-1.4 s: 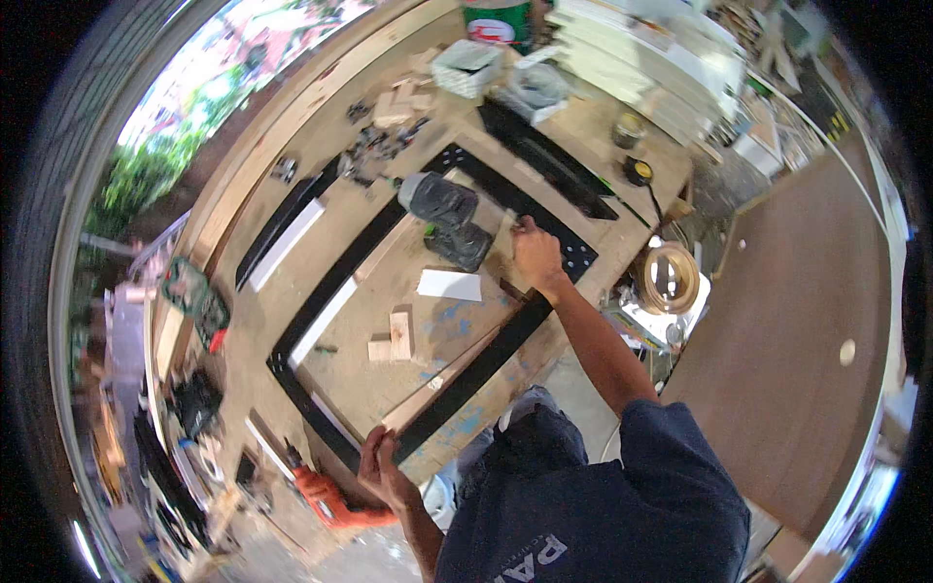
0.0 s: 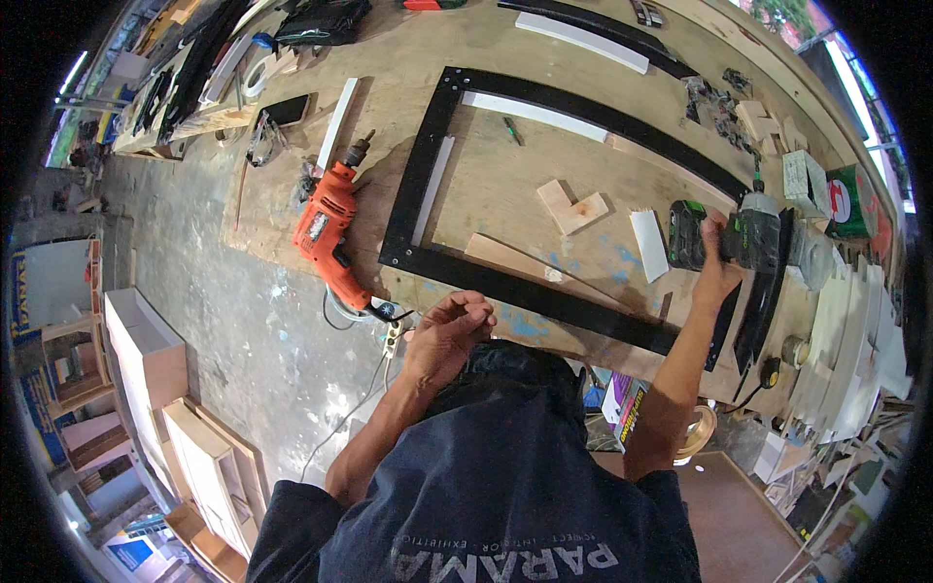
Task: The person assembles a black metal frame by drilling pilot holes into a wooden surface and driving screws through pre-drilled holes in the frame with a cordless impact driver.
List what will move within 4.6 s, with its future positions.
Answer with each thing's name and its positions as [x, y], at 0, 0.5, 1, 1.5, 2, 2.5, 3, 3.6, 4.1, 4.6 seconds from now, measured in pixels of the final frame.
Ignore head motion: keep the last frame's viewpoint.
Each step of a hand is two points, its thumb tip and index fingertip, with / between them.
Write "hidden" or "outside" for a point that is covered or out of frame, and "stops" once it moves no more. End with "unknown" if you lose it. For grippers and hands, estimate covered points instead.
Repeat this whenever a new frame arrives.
black and green cordless impact driver: [725, 238] [780, 373] [501, 396] [488, 415] [452, 395] [439, 378] [454, 378] [450, 367] [445, 352] [442, 344]
small screw: hidden hidden hidden [410, 344] [393, 335] [380, 299] [416, 307] [413, 295] [412, 285] [412, 279]
left hand: [477, 312]/[479, 304] [462, 357]/[463, 349] [420, 324]/[424, 319] [401, 334]/[406, 330] [382, 318]/[392, 303] [363, 304]/[388, 283] [390, 281]/[423, 213] [384, 274]/[410, 244] [382, 284]/[408, 259] [386, 285]/[408, 260]
right hand: [709, 224]/[728, 217] [795, 380]/[795, 349] [504, 411]/[516, 406] [482, 437]/[473, 383] [449, 420]/[446, 353] [432, 403]/[438, 341] [443, 403]/[459, 346] [442, 392]/[456, 338] [437, 376]/[455, 328] [439, 370]/[452, 319]

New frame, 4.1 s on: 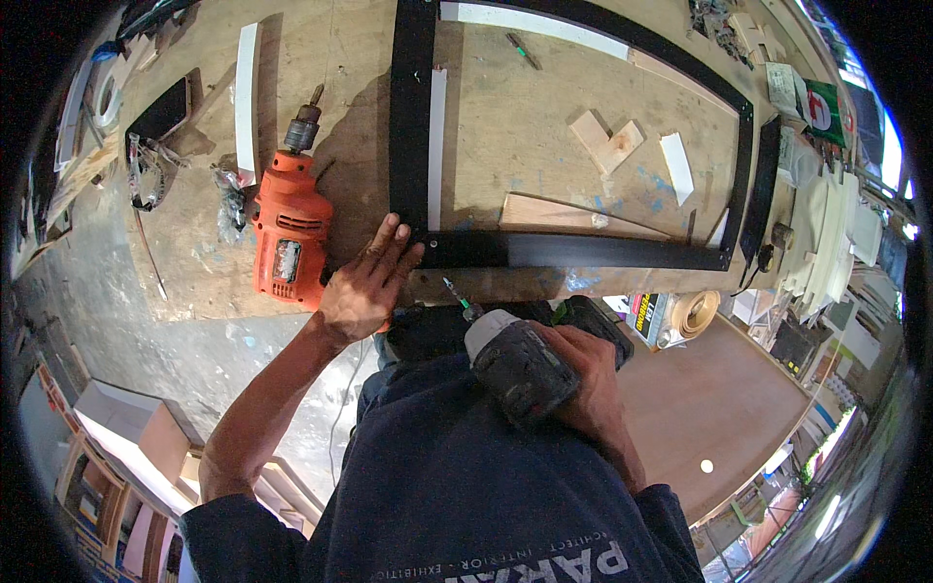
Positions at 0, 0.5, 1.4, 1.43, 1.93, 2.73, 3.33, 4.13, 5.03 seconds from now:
black and green cordless impact driver: [536, 359] [531, 351] [521, 325] [521, 325] [514, 318] [508, 320] [510, 323] [509, 317] [514, 309]
small screw: [446, 281] [443, 274] [440, 247] stops
left hand: [388, 283]/[413, 242] [394, 282]/[412, 242] [400, 287]/[416, 242] [401, 288]/[416, 243] [404, 290]/[418, 245] [415, 290]/[426, 248] [417, 292]/[426, 253] [416, 282]/[422, 254] [415, 282]/[424, 250]
right hand: [526, 379]/[527, 321] [524, 371]/[521, 312] [517, 361]/[518, 298] [516, 360]/[517, 297] [512, 348]/[513, 293] [505, 350]/[509, 296] [512, 350]/[514, 298] [499, 341]/[511, 292] [512, 339]/[511, 288]

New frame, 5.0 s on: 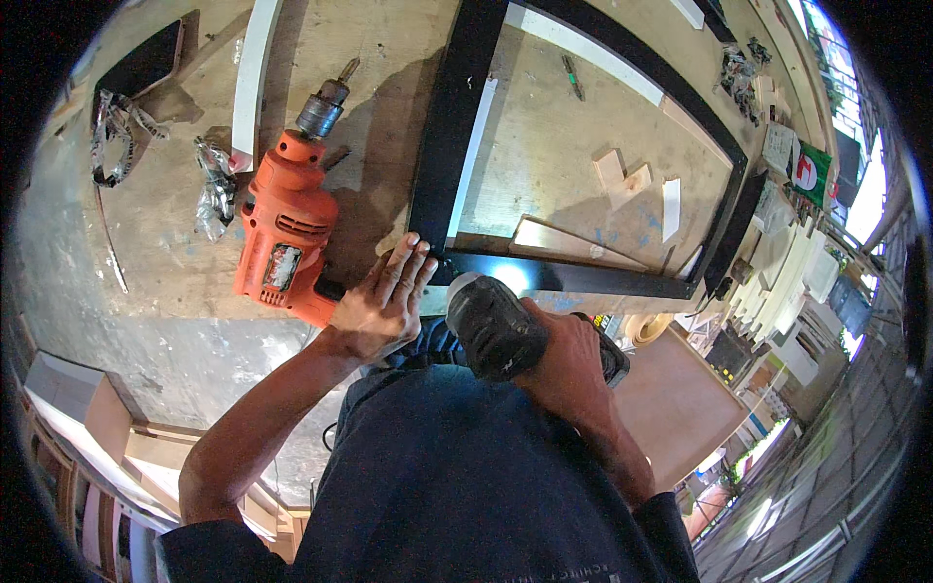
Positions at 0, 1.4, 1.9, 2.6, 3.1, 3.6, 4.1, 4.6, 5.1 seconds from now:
black and green cordless impact driver: [513, 331] [575, 367] [525, 365] [441, 374] [489, 366] [574, 375] [623, 377] [575, 377] [543, 382]
small screw: hidden hidden hidden hidden hidden hidden [609, 332] [534, 335] [479, 349]
left hand: [409, 291]/[424, 259] [659, 211]/[646, 203] [764, 215]/[764, 210] [749, 161]/[750, 152] [761, 178]/[762, 169] [719, 234]/[714, 240] [614, 319]/[610, 315] [526, 319]/[526, 323] [467, 334]/[474, 332]
right hand: [509, 359]/[512, 310] [566, 378]/[572, 367] [520, 363]/[522, 359] [432, 363]/[428, 370] [487, 361]/[483, 364] [567, 378]/[571, 372] [608, 395]/[627, 359] [560, 397]/[571, 353] [530, 401]/[533, 357]

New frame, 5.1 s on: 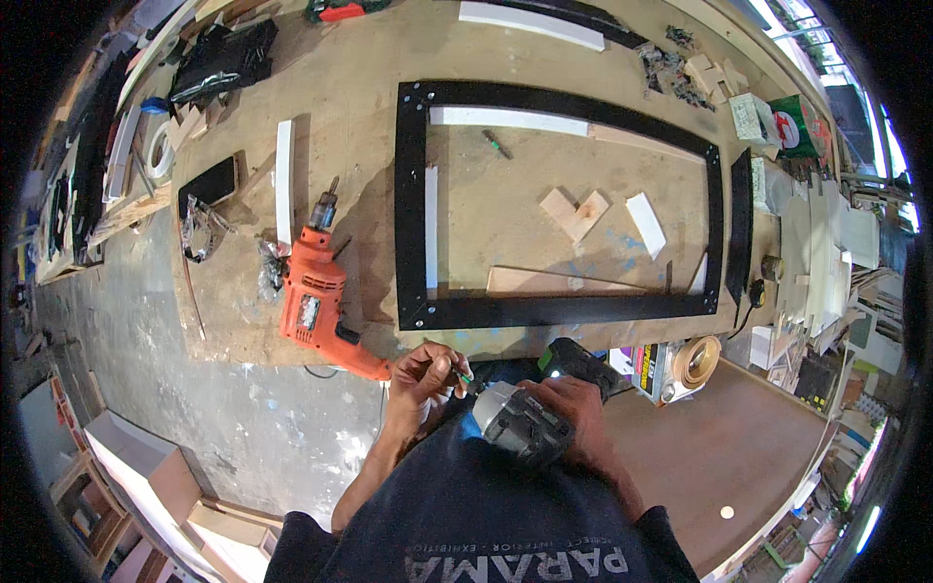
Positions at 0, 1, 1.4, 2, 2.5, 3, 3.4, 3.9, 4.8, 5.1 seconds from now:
black and green cordless impact driver: [536, 408] [494, 382] [498, 381] [494, 379] [492, 379] [490, 379] [491, 379] [482, 380] [493, 402] [493, 389]
small screw: [458, 373] [432, 333] stops
left hand: [441, 358]/[454, 361] [406, 345]/[417, 322] stops
right hand: [528, 430]/[519, 384] [485, 404]/[487, 361] [496, 405]/[493, 359] [491, 398]/[488, 359] [487, 402]/[487, 360] [484, 402]/[484, 359] [490, 406]/[486, 360] [477, 401]/[483, 364] [487, 414]/[490, 377] [494, 400]/[491, 366]

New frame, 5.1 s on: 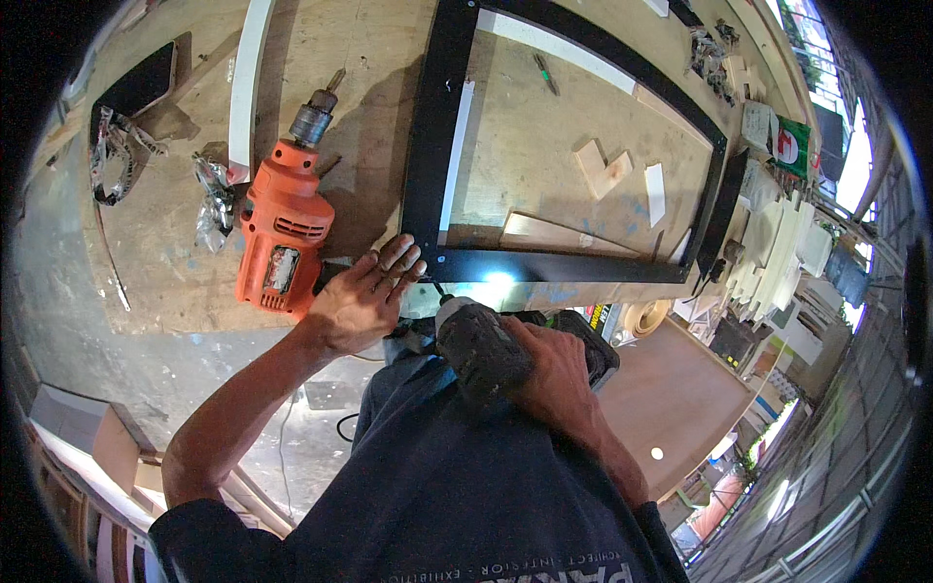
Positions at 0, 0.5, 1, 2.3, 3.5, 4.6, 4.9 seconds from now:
black and green cordless impact driver: [501, 351] [492, 346] [488, 346] [486, 344] [495, 342] [491, 330] [483, 324]
right hand: [502, 363]/[500, 325] [488, 359]/[489, 320] [481, 366]/[488, 324] [483, 372]/[492, 326] [491, 368]/[494, 321] [493, 353]/[491, 310] [491, 346]/[487, 306]

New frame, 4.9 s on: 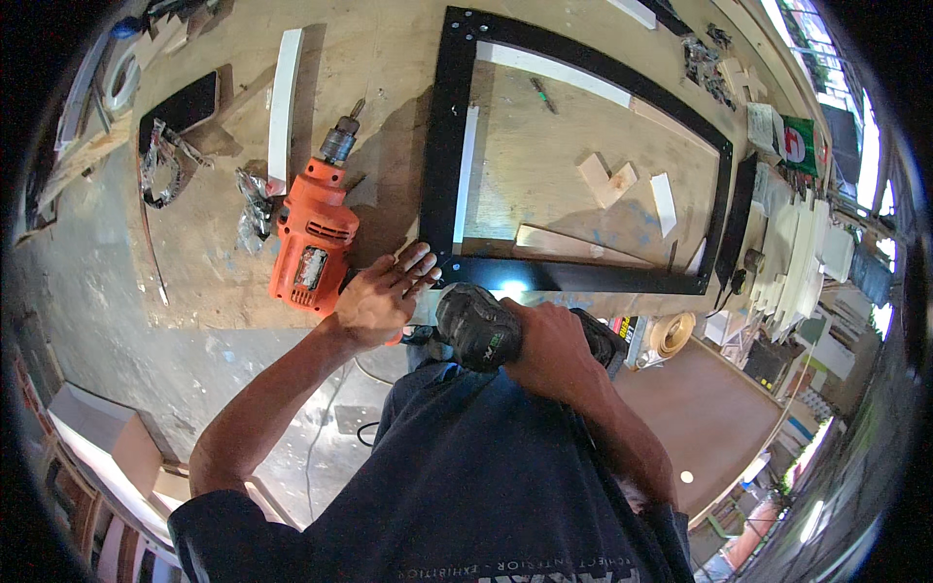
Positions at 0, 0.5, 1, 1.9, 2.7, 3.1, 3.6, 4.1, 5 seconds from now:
orange corded drill: [315, 236] [315, 236] [315, 236] [317, 234] [512, 418] [523, 394] [526, 361] [530, 360] [514, 354]
black and green cordless impact driver: [499, 329] [593, 273] [670, 151] stops
left hand: [407, 297]/[431, 271] [393, 283]/[421, 257] [379, 283]/[409, 253] [340, 179]/[302, 142] [467, 332]/[481, 330] [466, 309]/[504, 318] [460, 285]/[500, 300] [466, 319]/[453, 295] [573, 453]/[562, 334]
right hand: [506, 350]/[502, 312] [588, 305]/[593, 271] [632, 137]/[643, 125] [403, 327]/[428, 277] [483, 462]/[533, 405] [527, 457]/[558, 405] [543, 433]/[565, 375] [550, 438]/[573, 364] [574, 433]/[582, 347]

